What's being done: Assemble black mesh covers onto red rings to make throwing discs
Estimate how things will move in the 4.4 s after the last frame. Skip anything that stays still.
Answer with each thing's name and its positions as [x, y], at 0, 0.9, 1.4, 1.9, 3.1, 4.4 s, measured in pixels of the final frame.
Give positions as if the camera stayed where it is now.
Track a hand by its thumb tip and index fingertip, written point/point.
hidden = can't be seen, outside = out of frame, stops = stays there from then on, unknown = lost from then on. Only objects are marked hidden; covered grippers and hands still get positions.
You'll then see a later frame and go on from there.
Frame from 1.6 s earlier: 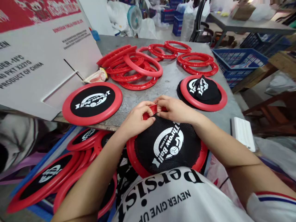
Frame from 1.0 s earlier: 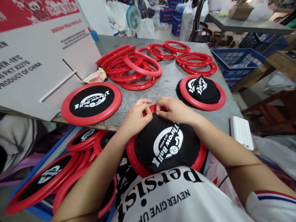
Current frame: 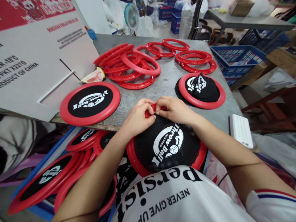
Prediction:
red ring with black mesh cover: [166, 142] [167, 142] [171, 140] [173, 141] stops
left hand: [154, 116]/[152, 116] [151, 111]/[151, 114] [153, 124]/[154, 123] [159, 127]/[157, 125] [155, 114]/[155, 117] [155, 114]/[154, 116]
right hand: [158, 111]/[158, 113] [157, 110]/[158, 112] [166, 107]/[163, 108] [169, 108]/[167, 109] [165, 111]/[163, 112] [165, 111]/[164, 111]

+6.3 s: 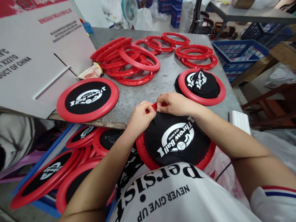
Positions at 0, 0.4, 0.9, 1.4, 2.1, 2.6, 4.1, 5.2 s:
red ring with black mesh cover: [176, 138] [176, 138] [178, 137] [178, 138] [178, 138] [179, 138] [150, 135] [157, 139]
left hand: [154, 113]/[153, 115] [152, 113]/[153, 116] [160, 120]/[157, 120] [154, 117]/[154, 120] [154, 117]/[154, 121] [155, 117]/[155, 120] [143, 100]/[144, 98] [155, 109]/[154, 109]
right hand: [159, 109]/[160, 110] [159, 109]/[159, 110] [163, 107]/[160, 107] [161, 111]/[157, 111] [160, 112]/[161, 113] [161, 112]/[161, 113] [169, 105]/[161, 101] [157, 109]/[159, 110]

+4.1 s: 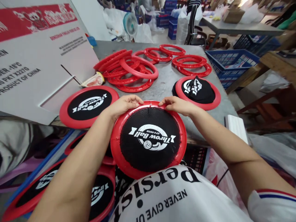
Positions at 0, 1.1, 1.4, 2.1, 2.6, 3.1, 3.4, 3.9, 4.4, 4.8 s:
red ring with black mesh cover: [149, 139] [156, 143] [156, 144] [157, 144] [157, 145] [156, 145] [156, 145] [157, 145] stops
left hand: [142, 106]/[143, 104] [153, 114]/[152, 114] [152, 113]/[150, 115] [153, 114]/[152, 114] [153, 112]/[152, 115] [151, 114]/[151, 116] [151, 113]/[151, 116] [147, 113]/[152, 113] [147, 111]/[151, 111] [153, 114]/[152, 115]
right hand: [166, 110]/[160, 107] [156, 114]/[158, 115] [157, 113]/[159, 115] [158, 113]/[159, 115] [158, 112]/[159, 114] [157, 110]/[159, 114] [160, 111]/[159, 114] [161, 114]/[159, 114] [154, 114]/[154, 115] [156, 113]/[157, 114]

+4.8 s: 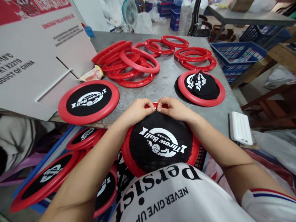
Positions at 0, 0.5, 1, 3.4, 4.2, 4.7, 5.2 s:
red ring with black mesh cover: [160, 142] [161, 142] [160, 141] [155, 115] [154, 118] [156, 114] [158, 116]
matte red outer ring: [201, 89] [201, 89] [201, 89] [201, 89] [200, 92] [193, 78] [161, 117]
left hand: [155, 111]/[153, 112] [153, 111]/[153, 111] [152, 109]/[151, 111] [135, 99]/[134, 97] [136, 117]/[136, 108] [128, 111]/[128, 105] [123, 110]/[125, 109]
right hand: [158, 110]/[159, 111] [158, 109]/[158, 110] [158, 108]/[159, 110] [223, 76]/[232, 61] [216, 90]/[221, 90] [214, 77]/[217, 80] [177, 103]/[181, 102]

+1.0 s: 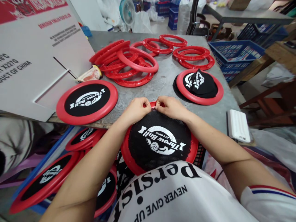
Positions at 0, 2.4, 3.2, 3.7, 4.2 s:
red ring with black mesh cover: [159, 140] [154, 114] [153, 117] [155, 114] [157, 115]
matte red outer ring: [200, 87] [200, 87] [199, 90] [192, 76] [160, 116]
left hand: [150, 108]/[150, 110] [134, 99]/[132, 96] [135, 117]/[135, 107] [127, 110]/[127, 105] [122, 109]/[124, 108]
right hand: [156, 107]/[157, 109] [221, 74]/[230, 59] [215, 89]/[220, 89] [213, 76]/[215, 79] [176, 102]/[180, 100]

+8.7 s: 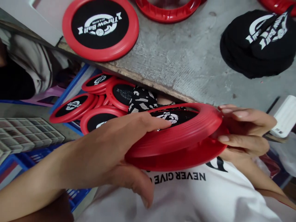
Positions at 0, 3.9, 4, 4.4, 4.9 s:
red ring with black mesh cover: [177, 141] [187, 135] [187, 134] [186, 135] [187, 126]
matte red outer ring: [173, 129] [188, 129] [188, 128] [188, 129] [187, 118]
left hand: [160, 206]/[171, 127] [188, 180]/[178, 126] [188, 180]/[178, 125] [188, 179]/[179, 125] [185, 154]/[187, 122]

